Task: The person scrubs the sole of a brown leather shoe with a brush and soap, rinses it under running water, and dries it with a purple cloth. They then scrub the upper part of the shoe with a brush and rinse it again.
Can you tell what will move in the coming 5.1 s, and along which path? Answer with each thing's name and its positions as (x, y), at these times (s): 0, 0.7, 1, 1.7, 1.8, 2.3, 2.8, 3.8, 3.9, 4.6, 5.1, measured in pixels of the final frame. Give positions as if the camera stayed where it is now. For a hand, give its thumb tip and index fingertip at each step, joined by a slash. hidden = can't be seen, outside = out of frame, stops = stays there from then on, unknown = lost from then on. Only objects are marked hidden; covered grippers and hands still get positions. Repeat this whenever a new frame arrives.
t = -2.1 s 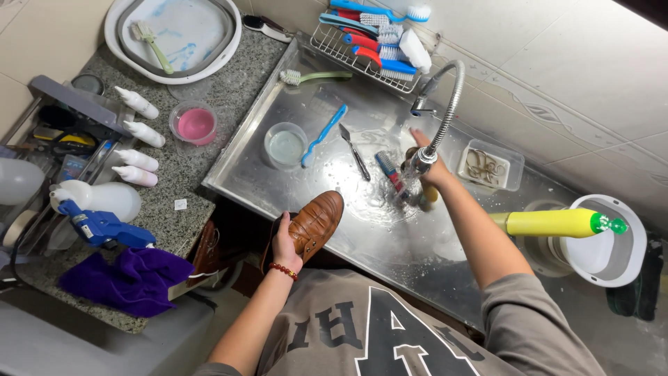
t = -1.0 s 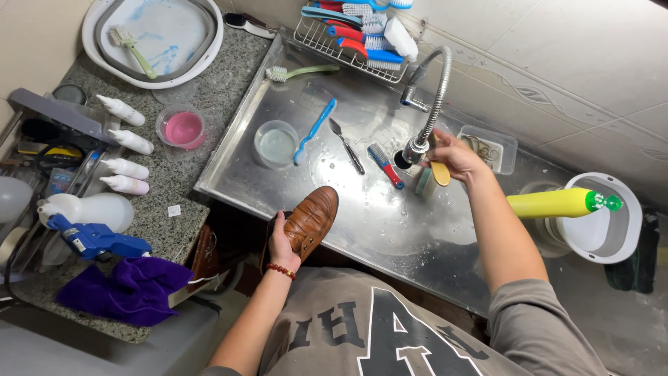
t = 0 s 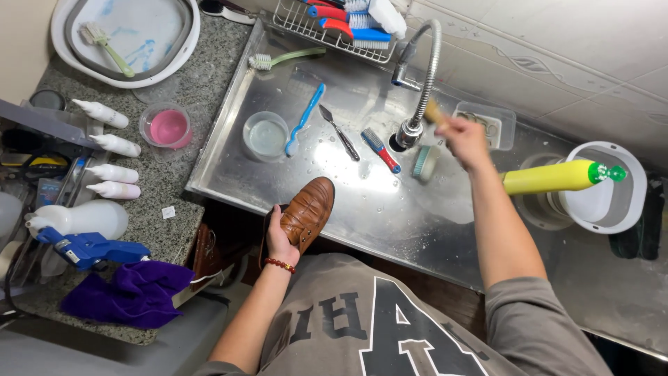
brown leather shoe: (305, 215) (309, 213) (313, 208) (313, 210) (309, 207) (304, 209) (305, 205) (338, 197) (342, 203) (352, 196) (366, 193)
wooden brush with dark bristles: (437, 116) (468, 122) (472, 124) (474, 124) (476, 124) (489, 114) (491, 122) (497, 120) (495, 135) (418, 172) (445, 157)
left hand: (275, 207)/(292, 205) (282, 203)/(302, 203) (282, 203)/(304, 201) (286, 207)/(298, 207) (280, 219)/(292, 211) (281, 220)/(293, 209) (289, 212)/(298, 203) (342, 211)/(348, 200) (345, 206)/(351, 192) (366, 194)/(374, 197) (376, 192)/(382, 201)
right hand: (436, 136)/(438, 119) (465, 133)/(473, 120) (478, 136)/(484, 121) (489, 134)/(484, 125) (490, 137)/(486, 126) (491, 133)/(494, 123) (493, 134)/(500, 124) (487, 146)/(500, 137) (494, 143)/(504, 132) (419, 191)/(429, 174) (439, 179)/(454, 160)

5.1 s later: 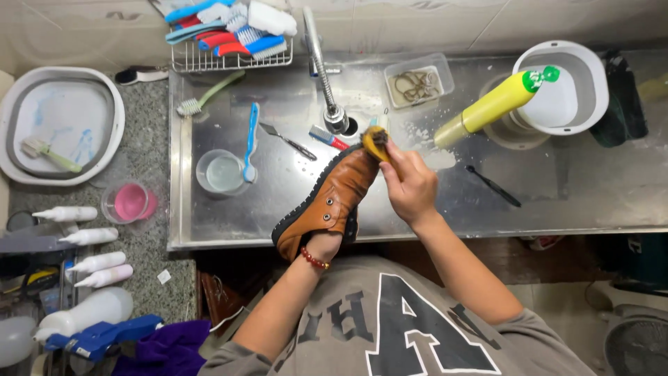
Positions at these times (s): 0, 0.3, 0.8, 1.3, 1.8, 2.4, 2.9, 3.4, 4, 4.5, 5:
brown leather shoe: (330, 201) (325, 190) (325, 204) (321, 207) (327, 205) (334, 198) (328, 220) (325, 224) (325, 229) (323, 228) (319, 223)
wooden brush with dark bristles: (377, 145) (370, 152) (388, 150) (392, 162) (379, 175) (366, 166) (348, 200) (332, 205) (326, 210) (331, 194) (347, 200)
left hand: (339, 196)/(350, 201) (338, 191)/(346, 181) (355, 200)/(359, 189) (356, 205)/(357, 200) (358, 200)/(359, 181) (330, 187)/(341, 173) (321, 199)/(334, 188) (318, 208)/(333, 198) (318, 209)/(333, 200) (321, 209)/(335, 200) (318, 202)/(329, 189)
right hand: (380, 168)/(385, 146) (375, 179)/(372, 157) (386, 174)/(388, 151) (390, 185)/(390, 162) (389, 192)/(387, 171) (370, 183)/(368, 164) (358, 212)/(353, 195) (349, 212)/(344, 196) (340, 216)/(336, 201) (338, 212)/(336, 196) (352, 210)/(352, 193)

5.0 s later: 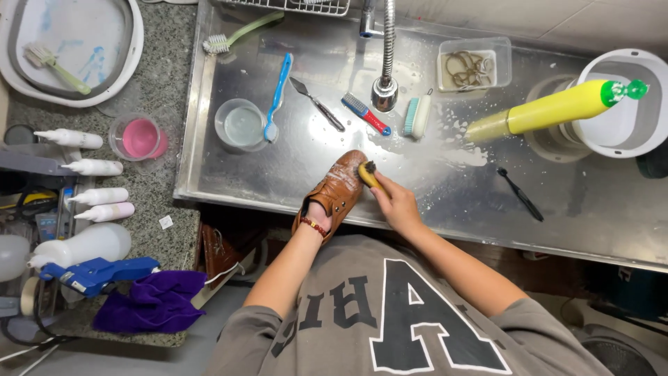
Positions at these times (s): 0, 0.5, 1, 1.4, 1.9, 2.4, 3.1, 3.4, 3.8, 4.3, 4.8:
brown leather shoe: (334, 192) (330, 186) (317, 178) (318, 173) (335, 171) (347, 174) (332, 184) (342, 192) (348, 185) (356, 187) (354, 189)
wooden brush with dark bristles: (368, 174) (368, 149) (351, 185) (353, 174) (362, 178) (370, 159) (387, 168) (399, 157) (369, 205) (390, 190) (400, 173)
left hand: (337, 170)/(352, 159) (325, 175)/(339, 162) (306, 166)/(325, 152) (306, 161)/(325, 149) (324, 154)/(344, 141) (356, 170)/(363, 154) (377, 177)/(380, 153) (380, 177)/(385, 154) (392, 185)/(402, 158) (392, 194)/(403, 170) (389, 197)/(393, 183)
right hand: (372, 187)/(375, 169) (367, 167)/(374, 153) (359, 194)/(363, 174) (356, 187)/(359, 168) (374, 189)/(377, 168) (381, 188)/(383, 165) (394, 188)/(396, 164) (401, 191)/(400, 167) (397, 213)/(388, 191) (403, 211)/(397, 191) (411, 197)/(401, 179)

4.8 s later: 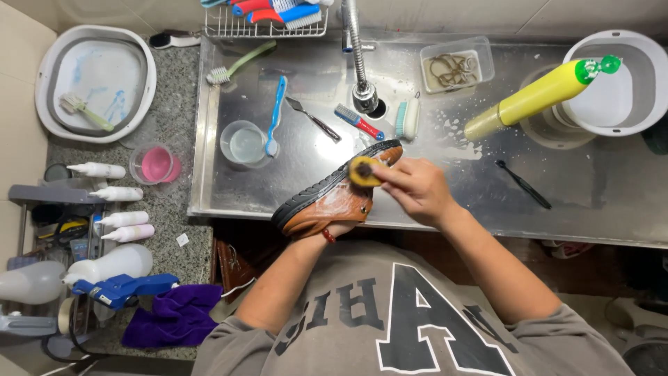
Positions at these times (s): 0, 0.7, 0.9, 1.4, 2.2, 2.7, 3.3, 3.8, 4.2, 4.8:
brown leather shoe: (334, 194) (333, 190) (335, 187) (339, 182) (333, 183) (340, 188) (332, 189) (333, 182) (333, 192) (347, 176)
wooden brush with dark bristles: (365, 172) (367, 196) (352, 199) (358, 187) (372, 158) (376, 188) (385, 175) (363, 179) (395, 152) (371, 156)
left hand: (368, 198)/(371, 185) (363, 196)/(368, 188) (369, 202)/(371, 194) (372, 188)/(382, 175) (368, 183)/(370, 174) (368, 186)/(368, 176) (367, 196)/(365, 185) (373, 186)/(374, 174) (363, 187)/(367, 173) (352, 170)/(362, 156)
right hand: (381, 194)/(366, 178) (386, 198)/(375, 181) (377, 203)/(366, 186) (381, 200)/(372, 180) (383, 181)/(380, 159) (385, 203)/(378, 183) (391, 195)/(386, 175) (382, 186)/(383, 164) (390, 174)/(393, 153) (376, 178)/(376, 156)

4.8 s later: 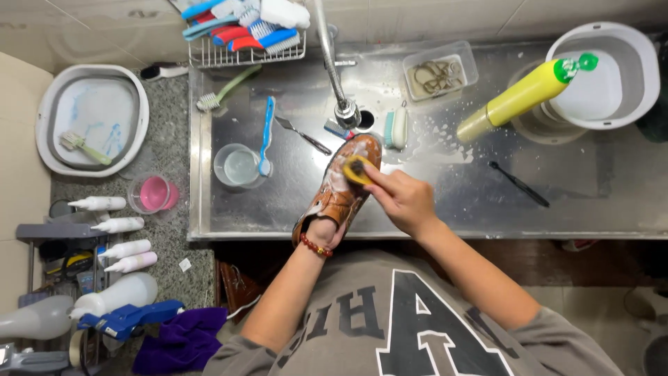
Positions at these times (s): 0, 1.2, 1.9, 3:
brown leather shoe: (338, 190) (333, 204) (334, 219) (337, 217)
wooden brush with dark bristles: (358, 170) (350, 207) (356, 181) (349, 194)
left hand: (342, 184)/(351, 168) (325, 201)/(335, 191) (339, 202)/(346, 189) (340, 209)/(343, 198)
right hand: (365, 191)/(362, 170) (363, 213)/(356, 198) (361, 196)/(357, 181) (356, 205)/(349, 190)

